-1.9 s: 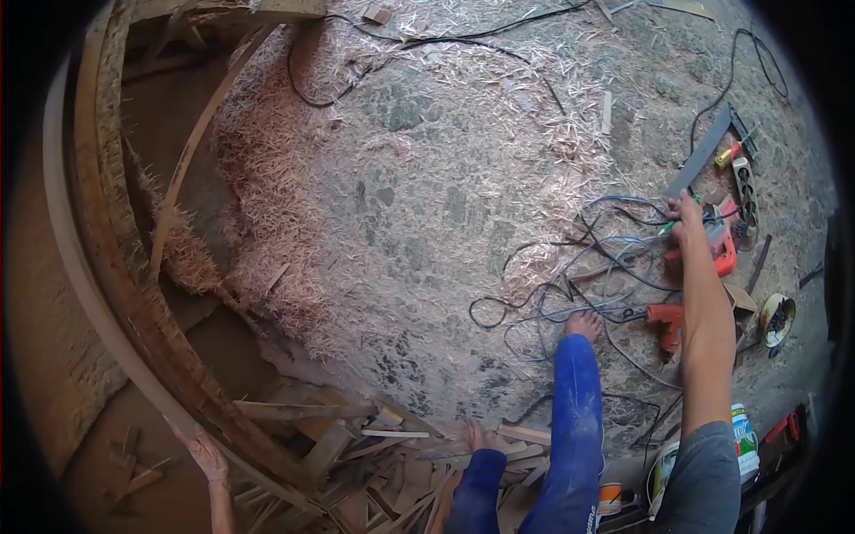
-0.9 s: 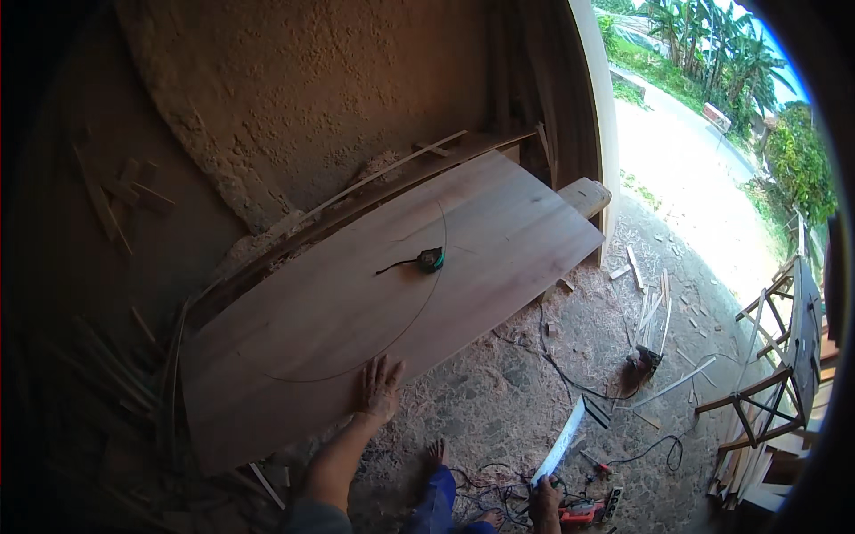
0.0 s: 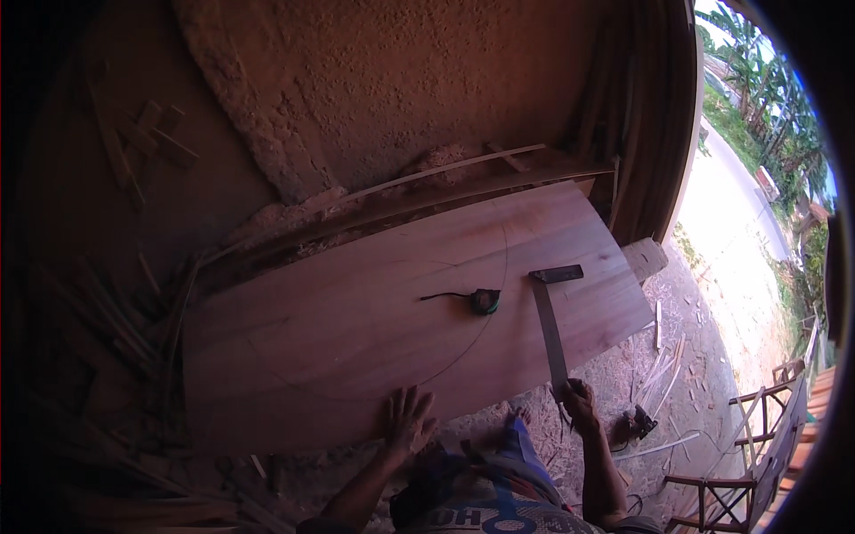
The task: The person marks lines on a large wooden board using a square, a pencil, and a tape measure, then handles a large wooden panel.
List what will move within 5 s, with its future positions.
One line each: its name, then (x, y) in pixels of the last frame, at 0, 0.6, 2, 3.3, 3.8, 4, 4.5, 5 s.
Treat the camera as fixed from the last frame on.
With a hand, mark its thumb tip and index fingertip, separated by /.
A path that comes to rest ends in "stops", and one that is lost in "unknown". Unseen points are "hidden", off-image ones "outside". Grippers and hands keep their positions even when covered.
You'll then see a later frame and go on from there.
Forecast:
metal try square: (549, 324) (401, 319) (255, 448) (260, 449) (259, 451) (260, 450) (256, 451) (315, 446)
green carpenter pencil: hidden hidden hidden (232, 432) (242, 441) (247, 443) (261, 431) (341, 430)
left hand: (439, 421)/(432, 394) (430, 354)/(422, 341) (265, 440)/(272, 438) (266, 433)/(268, 435) (263, 431)/(265, 436) (263, 430)/(266, 432) (262, 431)/(264, 435) (326, 428)/(327, 429)
right hand: (567, 383)/(565, 393) (496, 397)/(500, 392) (281, 442)/(277, 438) (226, 438)/(230, 434) (246, 447)/(248, 444) (250, 448)/(252, 446) (265, 438)/(257, 434) (339, 435)/(334, 434)

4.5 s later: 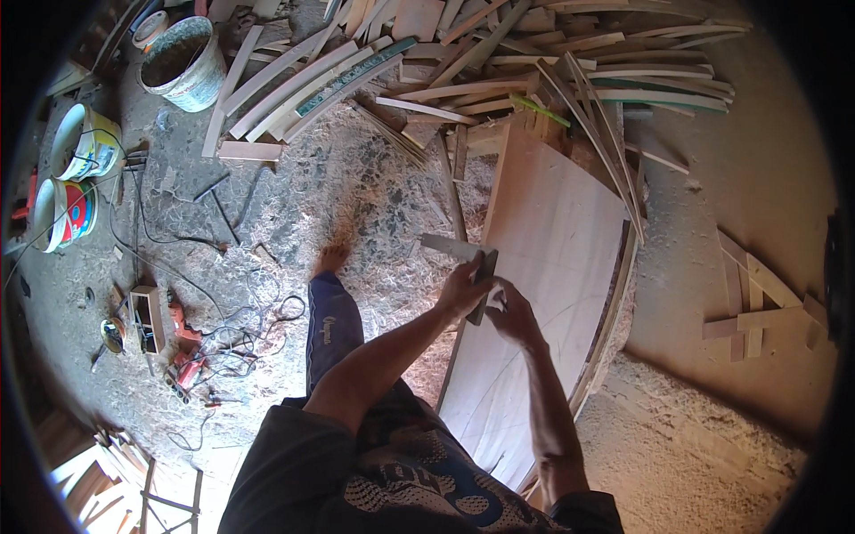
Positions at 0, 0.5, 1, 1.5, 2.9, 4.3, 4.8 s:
metal try square: (476, 254) (450, 343) (449, 358) (452, 358) (450, 353) (424, 427) (425, 428)
green carpenter pencil: (502, 302) (457, 389) (454, 400) (457, 398) (465, 396) (427, 464) (427, 464)
left hand: (495, 282)/(478, 252) (466, 374)/(452, 345) (463, 388)/(450, 356) (464, 387)/(451, 354) (463, 379)/(454, 349) (435, 453)/(424, 424) (435, 453)/(425, 426)
right hand: (492, 299)/(497, 279) (452, 382)/(454, 374) (448, 392)/(451, 388) (446, 391)/(453, 386) (456, 399)/(465, 383) (424, 458)/(426, 454) (424, 459)/(427, 455)

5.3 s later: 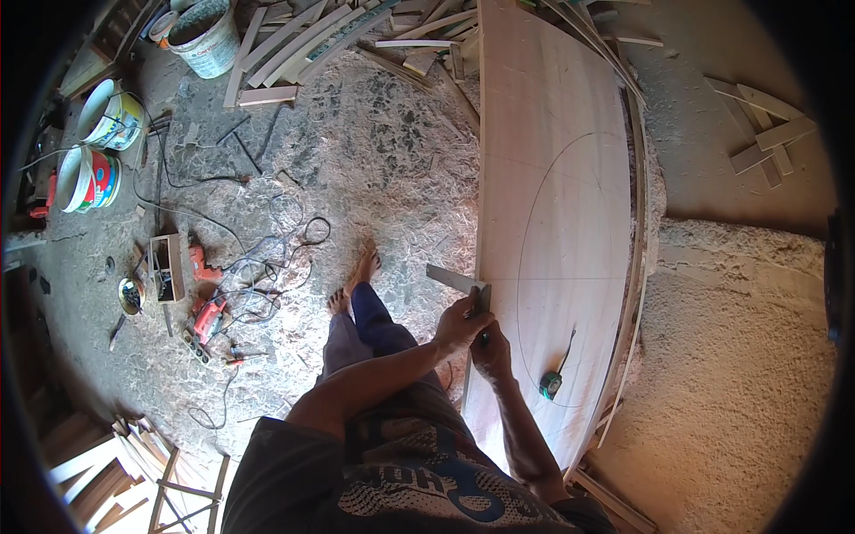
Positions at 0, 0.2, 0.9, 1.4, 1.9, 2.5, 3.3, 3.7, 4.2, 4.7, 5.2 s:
metal try square: (473, 287) (473, 286) (469, 283) (469, 275) (446, 305) (362, 213) (406, 279) (396, 280) (381, 270) (627, 60) (687, 244)
green carpenter pencil: (485, 338) (525, 311) (477, 265) (526, 248) (477, 356) (516, 463) hidden hidden hidden (536, 451) (569, 343)
large wooden board: (556, 251) (556, 251) (556, 251) (556, 251) (556, 251) (556, 251) (520, 314) (506, 295) (493, 284) (513, 270) (513, 270)
left hand: (492, 316)/(472, 290) (493, 316)/(474, 287) (496, 312)/(484, 289) (490, 308)/(479, 286) (454, 288)/(451, 285) (371, 215)/(372, 213) (439, 253)/(423, 234) (429, 253)/(416, 238) (403, 227)/(390, 225) (587, 73)/(567, 63) (690, 232)/(686, 223)
right hand: (474, 332)/(480, 324) (515, 308)/(512, 305) (477, 273)/(473, 271) (523, 274)/(523, 269) (476, 357)/(475, 354) (516, 462)/(514, 461) (464, 488)/(458, 488) (447, 493)/(445, 494) (442, 492)/(439, 492) (535, 454)/(538, 451) (580, 358)/(566, 347)

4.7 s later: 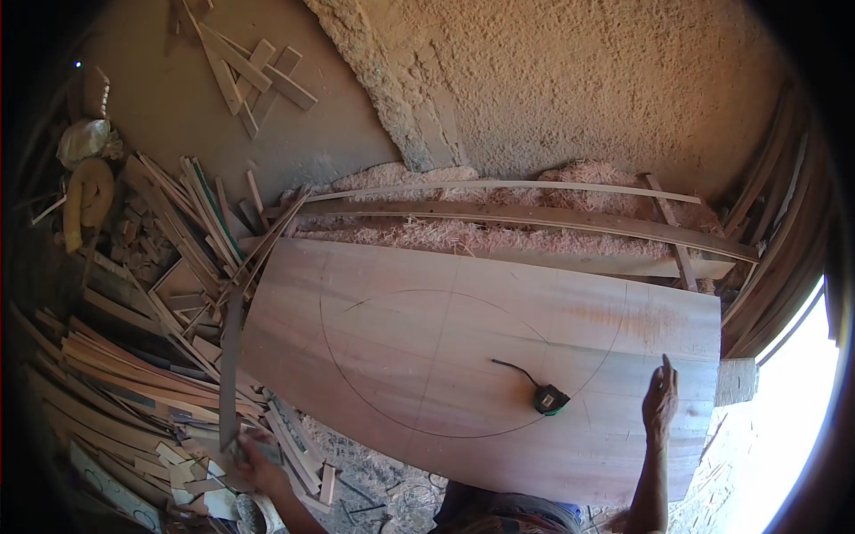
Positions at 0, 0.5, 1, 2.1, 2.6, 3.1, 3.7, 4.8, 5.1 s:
metal try square: (228, 380) (382, 208) (419, 215) (460, 272) (459, 273) (458, 270) (460, 272) (458, 265) (493, 270)
green carpenter pencil: (665, 364) (531, 330) (530, 331) (522, 337) (522, 339) (523, 341) (536, 288) (600, 266) (649, 306)
left hand: (245, 432)/(248, 426) (364, 215)/(362, 214) (406, 217)/(409, 211) (435, 273)/(450, 267) (434, 271)/(449, 265) (434, 270)/(450, 264) (433, 272)/(449, 267) (441, 268)/(451, 262) (470, 274)/(478, 268)
right hand: (664, 372)/(670, 357) (550, 316)/(538, 331) (543, 320)/(538, 332) (533, 330)/(531, 342) (531, 332)/(530, 347) (533, 335)/(532, 347) (549, 282)/(541, 292) (596, 257)/(597, 262) (646, 303)/(649, 299)

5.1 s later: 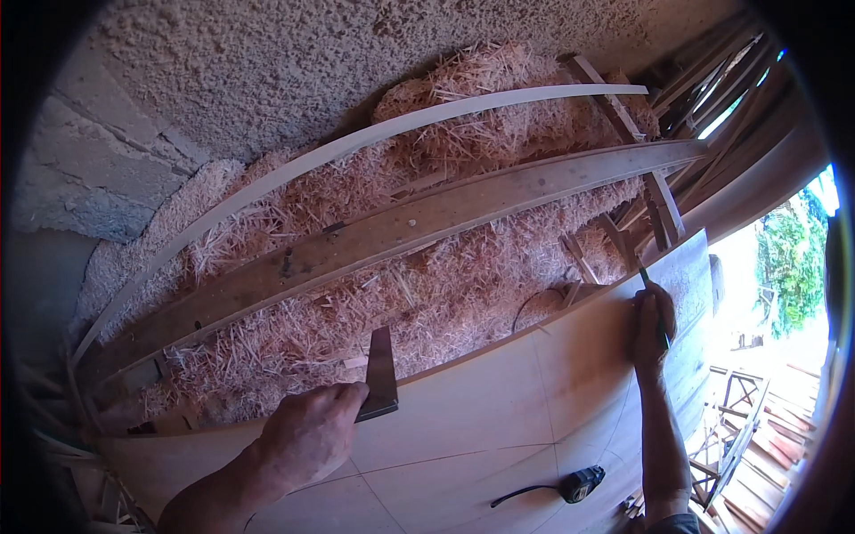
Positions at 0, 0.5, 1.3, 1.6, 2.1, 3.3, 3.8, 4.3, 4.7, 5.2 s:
metal try square: (381, 384) (485, 346) (493, 343) (494, 342) (491, 339) (483, 335) (489, 336) (489, 334) (484, 339) (595, 286)
green carpenter pencil: (655, 303) (651, 308) (648, 313) (647, 311) (644, 313) (602, 276) (535, 272) (524, 268) (677, 251) (692, 267)
left hand: (349, 425)/(352, 403) (452, 392)/(457, 364) (462, 390)/(471, 353) (465, 384)/(476, 352) (458, 381)/(473, 352) (462, 362)/(463, 329) (460, 367)/(462, 341) (468, 364)/(466, 340) (460, 371)/(466, 332) (586, 305)/(575, 298)
right hand: (650, 300)/(646, 286) (653, 303)/(644, 291) (649, 312)/(640, 301) (648, 310)/(637, 300) (640, 307)/(631, 297) (587, 271)/(572, 287) (523, 290)/(533, 317) (514, 291)/(526, 315) (669, 241)/(653, 255) (693, 251)/(682, 257)

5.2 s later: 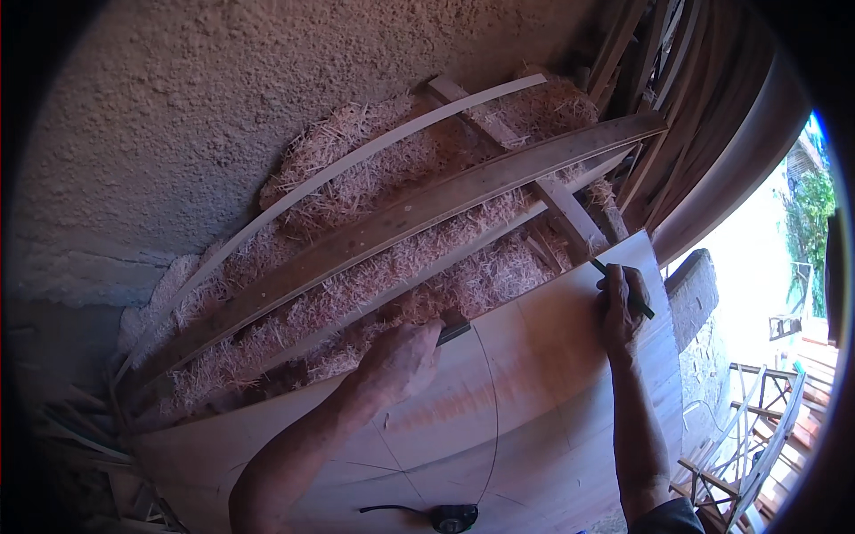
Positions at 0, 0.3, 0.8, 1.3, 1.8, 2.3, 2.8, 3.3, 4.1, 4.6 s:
metal try square: (454, 327) (488, 313) (490, 314) (489, 315) (485, 316) (481, 305) stops
green carpenter pencil: (621, 287) (618, 294) (612, 301) (617, 302) (616, 300) (614, 288) (614, 284) (547, 253) (511, 239) (527, 221)
left hand: (436, 347)/(430, 339) (470, 335)/(465, 324) (464, 342)/(474, 316) (462, 348)/(473, 322) (462, 342)/(474, 315) (465, 323)/(470, 304) (463, 320)/(468, 298) (462, 317)/(462, 302) (456, 318)/(462, 287) (458, 323)/(459, 304)
right hand: (617, 267)/(609, 275) (613, 275)/(604, 282) (610, 286)/(599, 287) (616, 288)/(605, 290) (613, 282)/(601, 286) (612, 268)/(600, 277) (612, 265)/(599, 279) (532, 250)/(535, 266) (505, 250)/(518, 267) (508, 227)/(519, 247)

